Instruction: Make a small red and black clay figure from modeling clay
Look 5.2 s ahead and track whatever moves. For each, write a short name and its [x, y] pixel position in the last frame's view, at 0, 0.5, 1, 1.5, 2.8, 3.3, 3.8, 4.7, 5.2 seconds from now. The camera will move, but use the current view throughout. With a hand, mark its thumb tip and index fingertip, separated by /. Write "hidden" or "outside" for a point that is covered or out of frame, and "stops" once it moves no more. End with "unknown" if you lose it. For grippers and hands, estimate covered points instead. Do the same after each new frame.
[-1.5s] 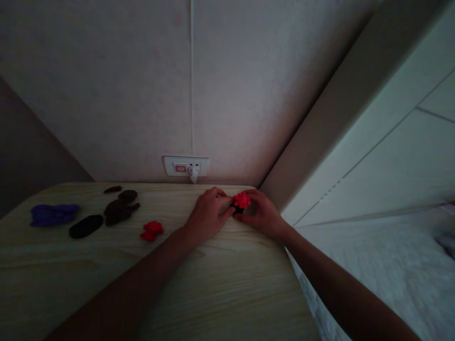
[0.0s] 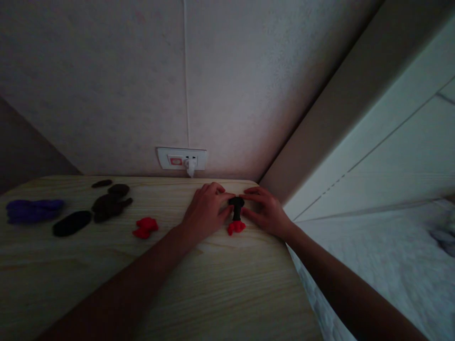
red clay flower with black stem: [236, 223] [236, 220] [243, 211] [220, 204] [167, 222] [171, 225] [175, 236] [173, 238] [171, 241]
small red clay petal: hidden [230, 230] [230, 230] [230, 230] [202, 218] [196, 225] [184, 235] [182, 237] [180, 240]
left hand: [230, 207]/[236, 196] [232, 209]/[246, 209] [235, 205]/[244, 206] [221, 217]/[224, 210] [154, 243]/[173, 229] [157, 242]/[156, 200] [166, 251]/[176, 214] [172, 262]/[174, 228] [170, 267]/[171, 234]
right hand: [241, 209]/[238, 198] [241, 210]/[238, 197] [241, 211]/[238, 198] [241, 210]/[241, 195] [190, 222]/[199, 209] [189, 232]/[193, 218] [188, 240]/[176, 242] [186, 244]/[174, 247] [182, 248]/[170, 253]

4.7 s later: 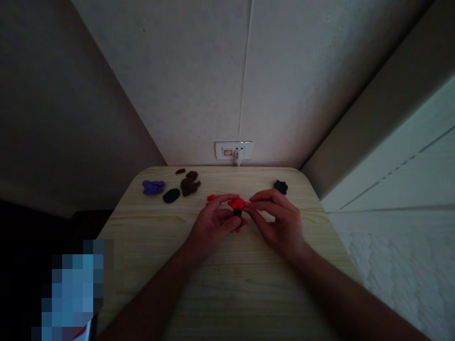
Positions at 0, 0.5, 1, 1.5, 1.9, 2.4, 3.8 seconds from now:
left hand: [243, 219]/[238, 199] [242, 222]/[237, 203] [242, 224]/[236, 204] stops

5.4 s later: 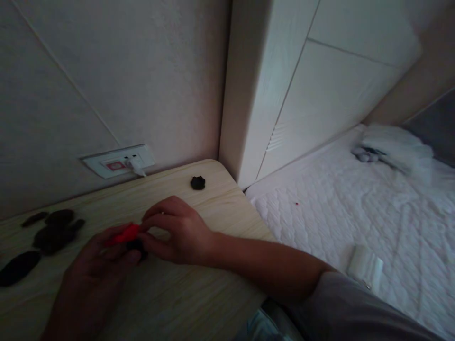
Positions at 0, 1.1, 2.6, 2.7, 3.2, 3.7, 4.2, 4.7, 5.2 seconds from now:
red clay flower with black stem: [128, 237] [125, 240] [125, 240] [124, 239] [114, 243] [122, 242] [126, 243] [129, 245] [131, 246]
small red clay petal: [296, 203] [296, 203] [236, 193] [184, 203] [99, 246] [106, 246] [110, 247] hidden hidden
left hand: [141, 250]/[127, 230] [137, 253]/[122, 231] [136, 252]/[123, 230] [135, 252]/[123, 230] [134, 252]/[122, 230] [143, 251]/[129, 230] [147, 252]/[133, 232] [148, 254]/[135, 236] [151, 255]/[137, 238]
right hand: [135, 238]/[139, 235] [139, 231]/[131, 226] [238, 194]/[238, 189] [188, 208]/[195, 196] [131, 243]/[120, 241] [134, 243]/[116, 248] [136, 241]/[124, 243] [135, 243]/[133, 240] [135, 246]/[131, 242]

